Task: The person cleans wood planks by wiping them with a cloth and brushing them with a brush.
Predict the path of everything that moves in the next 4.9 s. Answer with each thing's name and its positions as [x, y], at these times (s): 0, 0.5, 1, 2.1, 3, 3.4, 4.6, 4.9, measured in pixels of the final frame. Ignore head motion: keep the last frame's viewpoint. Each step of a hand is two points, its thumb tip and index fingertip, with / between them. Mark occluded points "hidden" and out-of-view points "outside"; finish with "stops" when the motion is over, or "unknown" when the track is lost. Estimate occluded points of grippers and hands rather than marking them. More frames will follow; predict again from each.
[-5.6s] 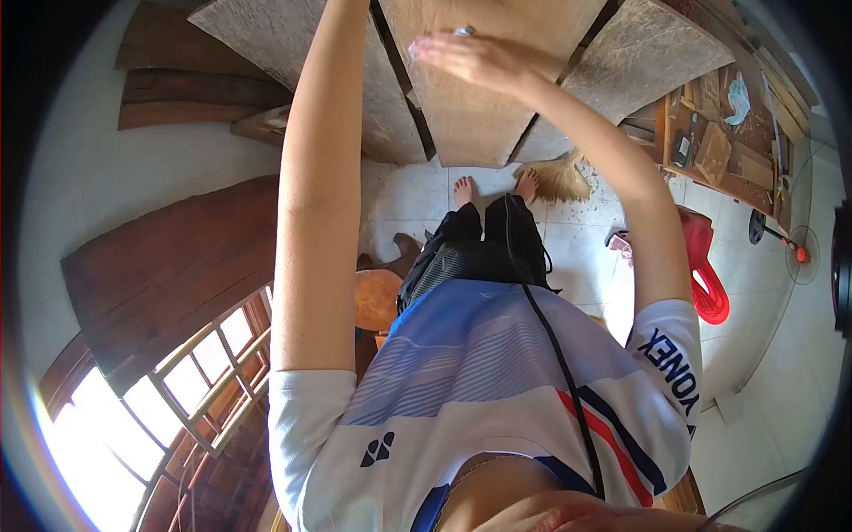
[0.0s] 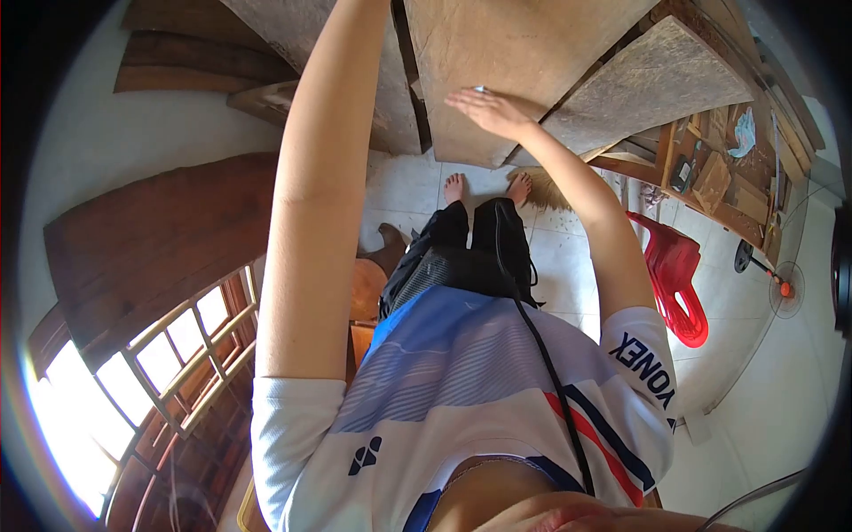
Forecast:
light blue patterned cloth: hidden hidden [603, 119] [699, 37] [703, 40] [681, 29] [737, 99] [698, 76]
short gray-brown wood plank: [650, 84] [650, 84] [650, 84] [663, 109] [659, 111] [661, 116] [692, 126] [676, 124]

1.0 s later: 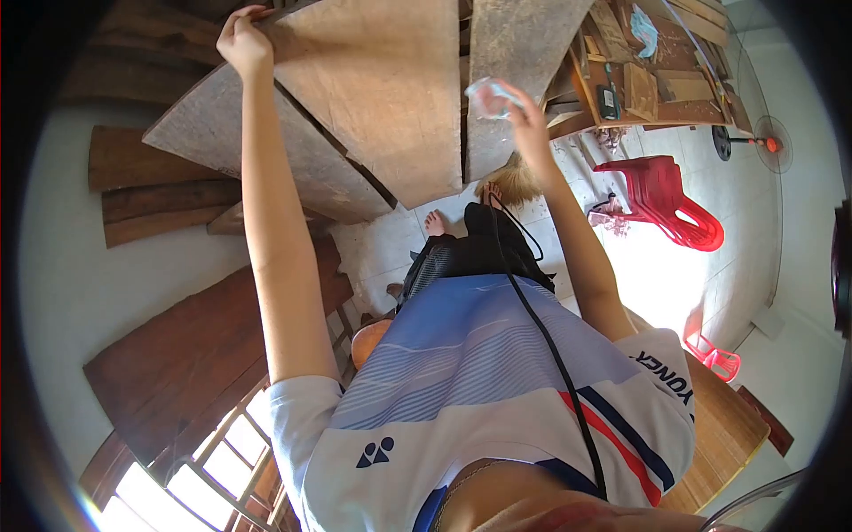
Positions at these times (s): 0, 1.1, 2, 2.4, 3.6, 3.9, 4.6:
light blue patterned cloth: [490, 98] outside outside outside [576, 2] [540, 9] [529, 1]
short gray-brown wood plank: [516, 60] [529, 59] [528, 64] [531, 66] [548, 56] [539, 64] [535, 66]
left hand: [241, 20]/[251, 11] [518, 32]/[466, 14] [513, 31]/[472, 18] [512, 30]/[474, 17] [523, 0]/outside outside outside
right hand: [505, 107]/[498, 85] outside outside outside outside [532, 40]/[514, 24] [515, 35]/[502, 23]

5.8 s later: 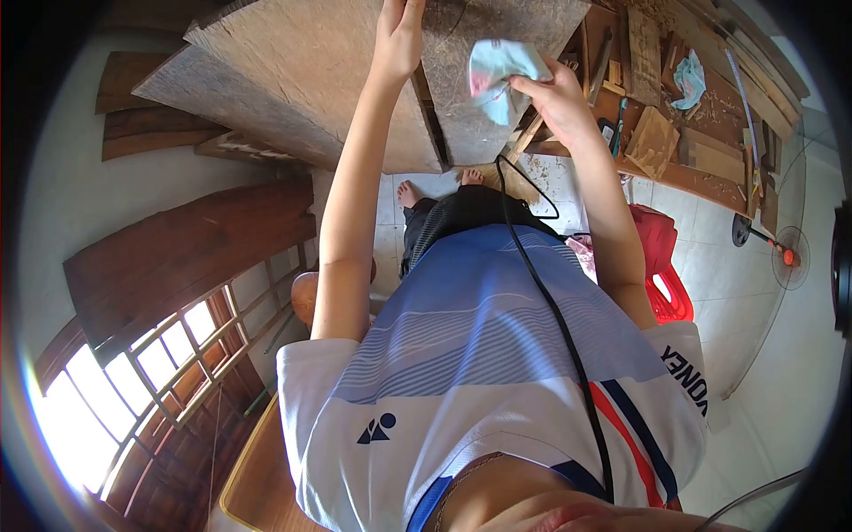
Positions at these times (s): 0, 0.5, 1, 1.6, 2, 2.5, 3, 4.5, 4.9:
light blue patterned cloth: [503, 77] [503, 87] [538, 31] [437, 50] [423, 43] [446, 29] [446, 30] [470, 78] [442, 54]
short gray-brown wood plank: [473, 93] [473, 58] [479, 76] [476, 100] [476, 103] [478, 95] [479, 92] [487, 61] [501, 62]
right hand: [511, 80]/[505, 54] [537, 71]/[511, 70] [515, 32]/outside [455, 50]/[422, 34] [452, 55]/[422, 37] [483, 55]/[454, 32] [480, 59]/[455, 38] [509, 92]/[479, 79] [456, 76]/[424, 61]

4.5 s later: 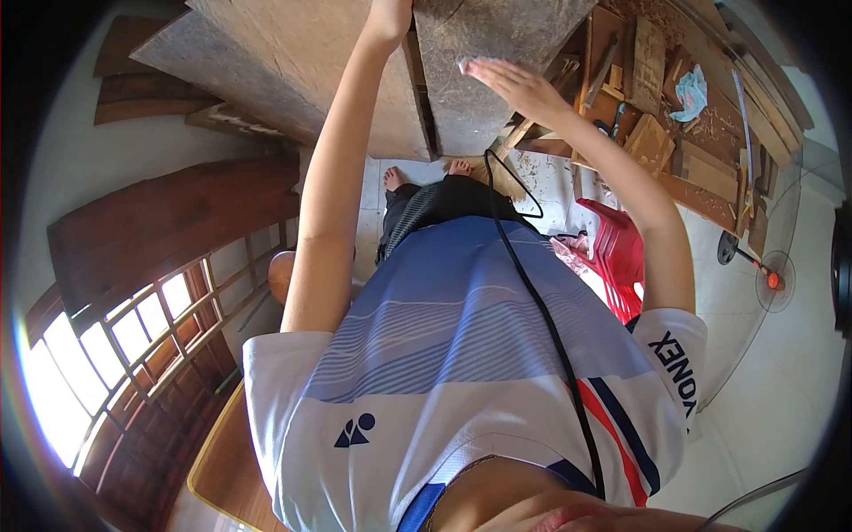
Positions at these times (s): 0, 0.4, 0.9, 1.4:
light blue patterned cloth: [467, 65] [441, 38] [470, 35] [506, 35]
short gray-brown wood plank: [486, 48] [499, 50] [488, 60] [477, 70]
right hand: [506, 83]/[476, 67] [453, 61]/[422, 43] unknown

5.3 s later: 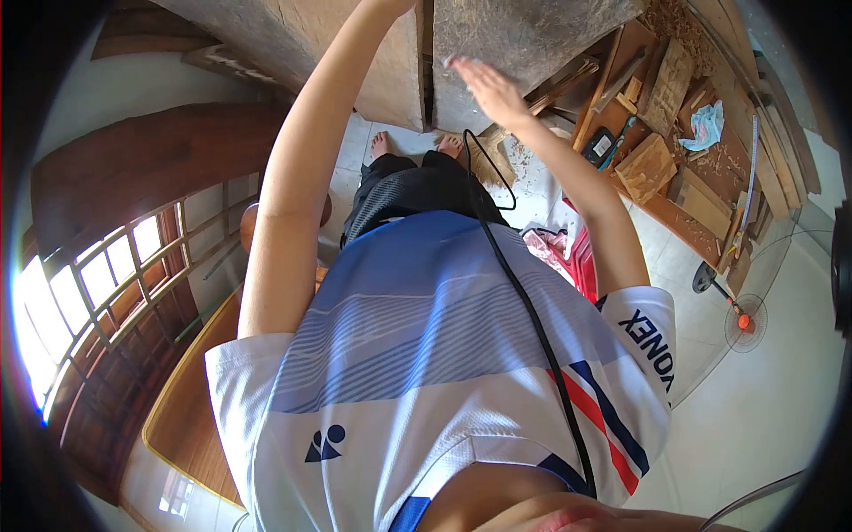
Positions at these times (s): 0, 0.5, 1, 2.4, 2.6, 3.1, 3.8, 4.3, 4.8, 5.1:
light blue patterned cloth: hidden [586, 7] [634, 31] [617, 37] [619, 38] outside outside outside outside outside
short gray-brown wood plank: hidden [509, 38] [514, 41] [547, 48] [532, 44] [502, 74] [435, 62] [435, 62] [435, 62] [474, 22]

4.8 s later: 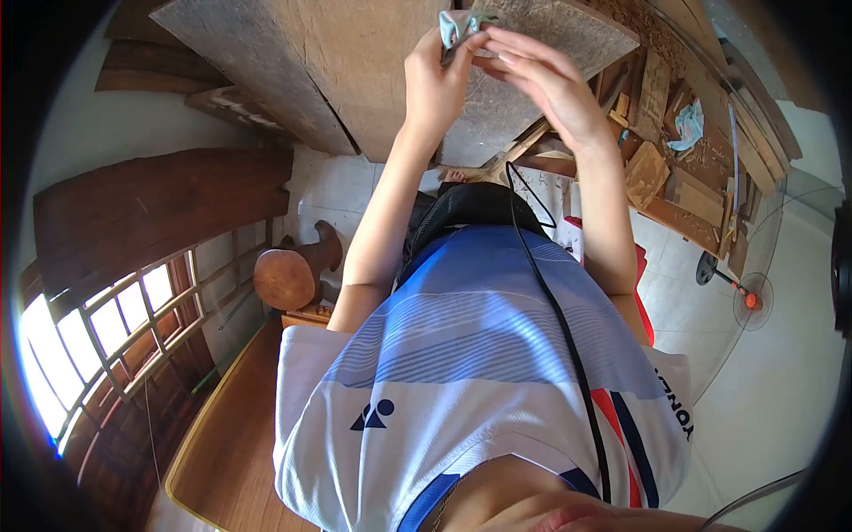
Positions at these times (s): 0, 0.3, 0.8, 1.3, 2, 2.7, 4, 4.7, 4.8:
light blue patterned cloth: [459, 29] [482, 4] [473, 3] [461, 42] [449, 82] [474, 90] [435, 131] [474, 58] [479, 59]
short gray-brown wood plank: [499, 106] [526, 66] [530, 61] [523, 65] [511, 82] [534, 124] [517, 143] [524, 80] [527, 73]
left hand: [476, 36]/[467, 25] outside outside [472, 18]/outside [442, 97]/[452, 69] [457, 100]/[493, 102] [424, 125]/[452, 119] [456, 79]/[477, 47] [472, 87]/[496, 64]
right hand: [515, 45]/[488, 29] outside outside/[580, 2] [582, 1]/outside [563, 45]/[583, 51] [542, 133]/[580, 123] [535, 155]/[571, 139] [551, 57]/[580, 52] [552, 41]/[581, 40]

